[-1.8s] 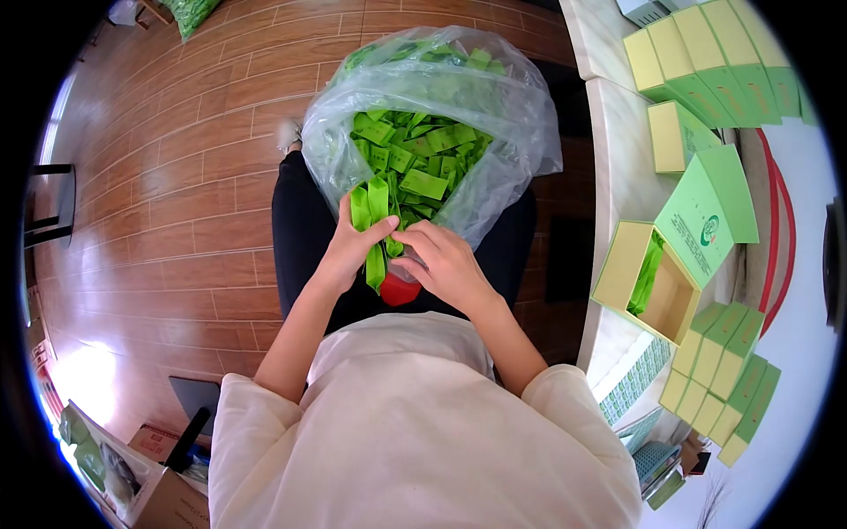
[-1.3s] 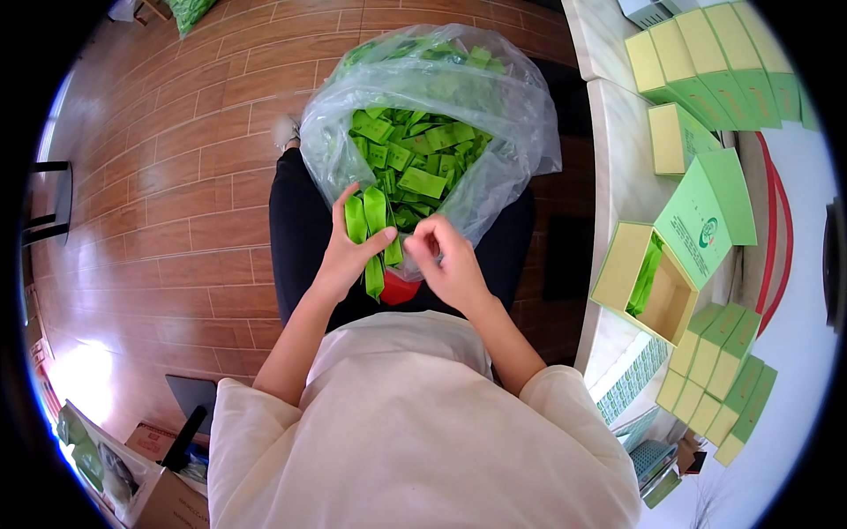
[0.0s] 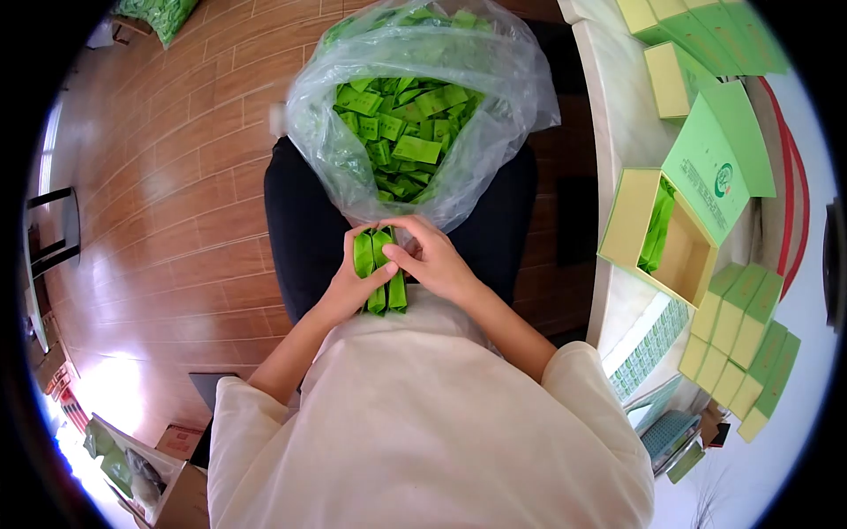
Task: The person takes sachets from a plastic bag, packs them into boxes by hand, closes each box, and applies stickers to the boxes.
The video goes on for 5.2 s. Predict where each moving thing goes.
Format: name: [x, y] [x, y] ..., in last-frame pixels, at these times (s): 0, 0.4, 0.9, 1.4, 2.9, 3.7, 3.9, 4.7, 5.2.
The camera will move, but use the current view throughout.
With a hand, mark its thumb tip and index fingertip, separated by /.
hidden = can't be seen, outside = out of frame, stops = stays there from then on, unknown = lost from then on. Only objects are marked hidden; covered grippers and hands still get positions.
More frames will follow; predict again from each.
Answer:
bunch of green sachets: [379, 268] [385, 265] [387, 269] [383, 257] [666, 253] [671, 241] stops
left hand: [389, 258]/[374, 225] [405, 270]/[381, 214] [404, 275]/[376, 217] [406, 258]/[375, 204] [689, 220]/[704, 199] [357, 199]/[361, 194] [358, 189]/[362, 184] [347, 171]/[341, 171] [353, 171]/[328, 178]
right hand: [388, 251]/[386, 226] [394, 251]/[394, 225] [369, 258]/[373, 227] [413, 221]/[410, 194] [684, 232]/[701, 214] [437, 149]/[448, 128] [411, 158]/[414, 133] [359, 193]/[359, 188] [365, 184]/[367, 173]

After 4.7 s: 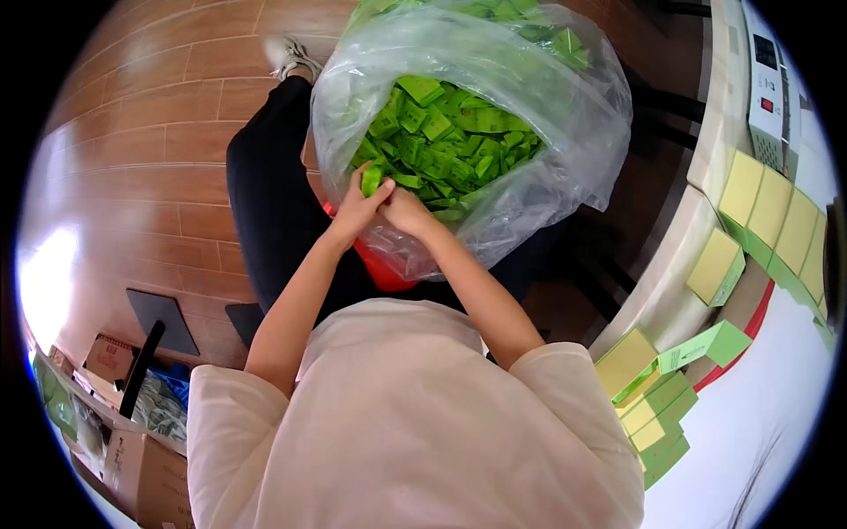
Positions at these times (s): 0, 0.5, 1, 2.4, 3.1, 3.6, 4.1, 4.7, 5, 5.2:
bunch of green sachets: [372, 180] [363, 172] [360, 180] [359, 168] [409, 230] [432, 278] [449, 345] [544, 416] [655, 426] [646, 402]
left hand: [380, 177]/[368, 164] [383, 173]/[346, 162] [379, 171]/[359, 163] [377, 167]/[363, 153] [437, 233]/[405, 183] [463, 308]/[447, 230] [466, 379]/[473, 296] [556, 434]/[581, 391] [668, 432]/[686, 401] [657, 411]/[674, 381]
right hand: [381, 199]/[380, 190] [392, 192]/[397, 177] [377, 160]/[387, 150] [391, 145]/[403, 127] [413, 295]/[419, 267] [449, 346]/[462, 349] [476, 361]/[508, 319] [561, 441]/[594, 407] [669, 439]/[681, 419] [668, 410]/[670, 389]

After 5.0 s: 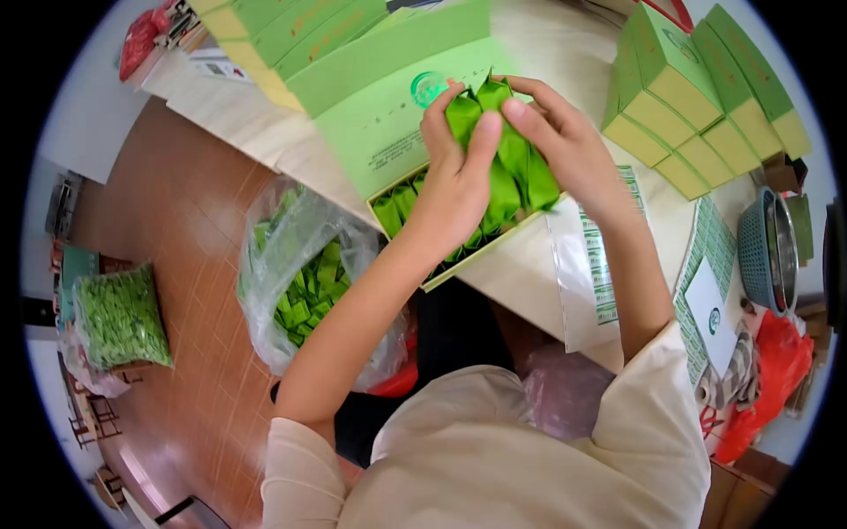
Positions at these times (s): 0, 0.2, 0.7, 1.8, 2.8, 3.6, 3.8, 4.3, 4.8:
bunch of green sachets: [503, 152] [519, 154] [514, 184] [477, 191] stops
bunch of green sachets: hidden hidden hidden hidden [309, 310] [316, 309] [312, 332] [310, 331] [310, 379]
left hand: [489, 125]/[451, 96] [518, 134]/[472, 112] [499, 151]/[470, 138] [331, 355]/[331, 351] [309, 349]/[317, 348] [311, 379]/[304, 369] [311, 373]/[319, 364] [316, 377]/[318, 369] [298, 380]/[309, 365]
right hand: [503, 114]/[495, 86] [514, 110]/[504, 106] [504, 148]/[498, 134] [314, 309]/[313, 301] [305, 311]/[312, 300] [325, 304]/[318, 299] [313, 338]/[305, 324] [309, 350]/[304, 324] [318, 387]/[299, 364]

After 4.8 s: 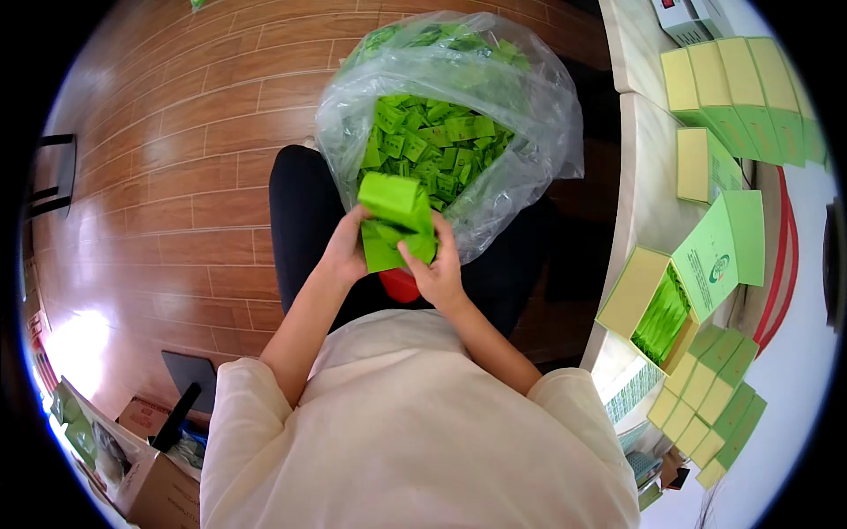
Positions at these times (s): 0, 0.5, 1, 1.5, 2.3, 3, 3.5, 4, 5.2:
bunch of green sachets: [396, 222] [395, 214] [386, 222] [389, 242] [384, 274] [529, 291] [718, 382] [697, 353] [669, 344]
left hand: [372, 202]/[397, 200] [365, 180]/[384, 180] [371, 191]/[391, 193] [385, 207]/[394, 208] [394, 255]/[378, 231] [534, 287]/[533, 230] [734, 384]/[743, 347] [708, 357]/[715, 317] [685, 328]/[703, 324]
right hand: [403, 247]/[421, 207] [403, 248]/[417, 210] [403, 246]/[409, 216] [411, 274]/[409, 245] [407, 263]/[415, 241] [559, 289]/[564, 241] [737, 386]/[740, 365] [723, 352]/[715, 332] [685, 337]/[700, 331]

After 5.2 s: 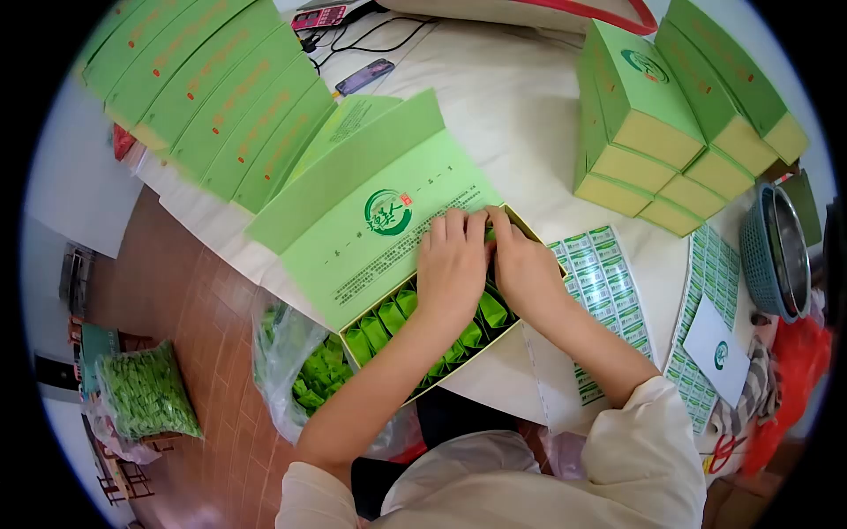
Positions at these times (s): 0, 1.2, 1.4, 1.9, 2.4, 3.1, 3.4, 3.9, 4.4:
bunch of green sachets: hidden hidden hidden [321, 393] [313, 394] [326, 431] [321, 425] [341, 461] [329, 451]
left hand: [483, 247]/[478, 215] [312, 418]/[305, 405] [315, 435]/[313, 429] [328, 434]/[333, 429] [326, 430]/[337, 427] [323, 440]/[328, 435] [323, 447]/[315, 441] [307, 452]/[321, 444] [306, 447]/[299, 436]
right hand: [496, 247]/[495, 216] [303, 395]/[299, 368] [294, 419]/[287, 408] [323, 406]/[322, 386] [322, 409]/[328, 404] [326, 441]/[338, 430] [325, 420]/[331, 421] [327, 451]/[339, 449] [330, 443]/[334, 434]

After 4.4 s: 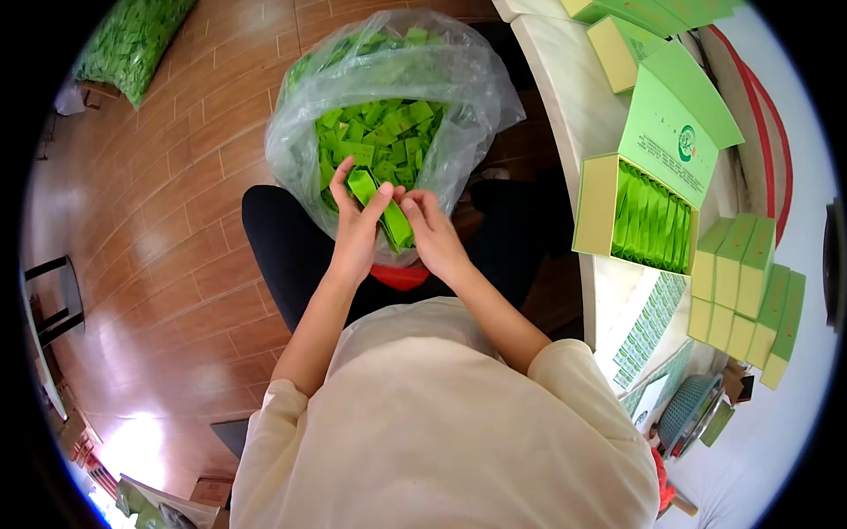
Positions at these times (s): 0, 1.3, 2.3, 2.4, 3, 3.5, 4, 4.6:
bunch of green sachets: [381, 209] [742, 239] [686, 236] [695, 240] stops
translucent paper sheet with green logo: [647, 406] [647, 406] [647, 406] [647, 406] [647, 406] [648, 420] [649, 418] [688, 250]
left hand: [386, 183]/[362, 162] [684, 252]/[688, 248] [686, 251]/[700, 227] [669, 258]/[688, 223] [664, 251]/[690, 227] [669, 254]/[691, 224] [671, 254]/[689, 221] [654, 101]/[645, 88]
right hand: [404, 203]/[401, 197] [734, 229]/[760, 227] [702, 216]/[706, 206] [705, 215]/[697, 205] [699, 307]/[706, 308] [656, 376]/[649, 395] [666, 392]/[663, 397] [638, 258]/[669, 233]

